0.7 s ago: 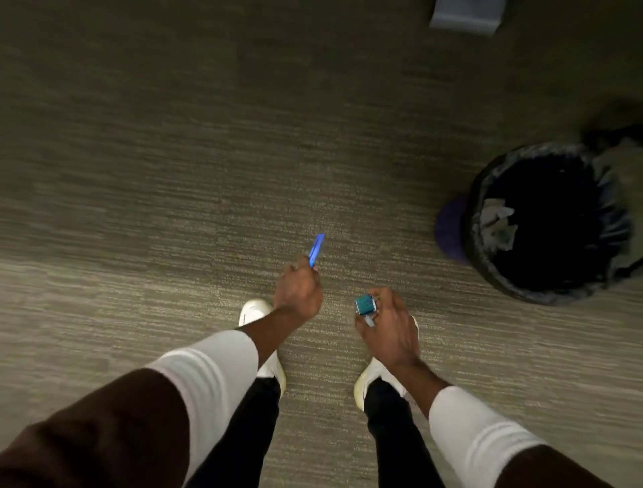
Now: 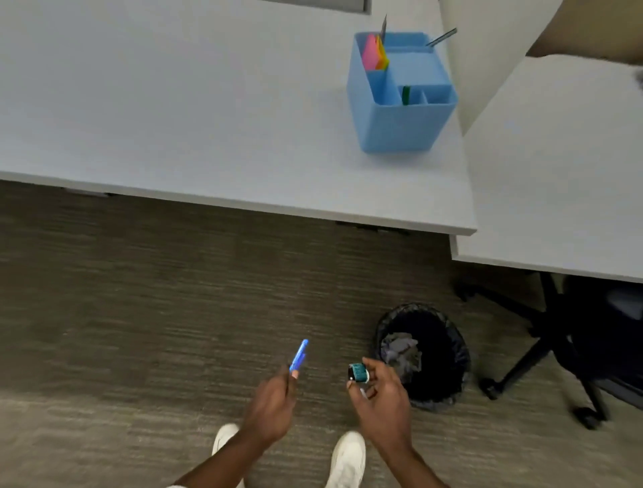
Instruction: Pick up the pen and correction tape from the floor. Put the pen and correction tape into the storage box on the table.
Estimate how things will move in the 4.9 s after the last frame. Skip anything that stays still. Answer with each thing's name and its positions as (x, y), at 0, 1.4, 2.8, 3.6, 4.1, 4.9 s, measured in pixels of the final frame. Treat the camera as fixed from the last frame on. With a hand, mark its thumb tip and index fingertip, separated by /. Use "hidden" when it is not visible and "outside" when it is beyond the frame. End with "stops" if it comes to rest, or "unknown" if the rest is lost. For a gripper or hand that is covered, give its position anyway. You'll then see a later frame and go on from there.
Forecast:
blue pen: (297, 359) (320, 175) (342, 87) outside (431, 75) (424, 82)
teal correction tape: (360, 376) (438, 182) (375, 99) (377, 105) stops
left hand: (293, 370)/(295, 387) (316, 199)/(331, 200) (344, 104)/(347, 109) (377, 84)/(361, 94) (377, 95)/(361, 105) (382, 87)/(359, 112)
right hand: (350, 386)/(361, 364) (433, 164)/(451, 142) (381, 69)/(381, 57) outside (418, 97)/(426, 77) (416, 100)/(419, 76)

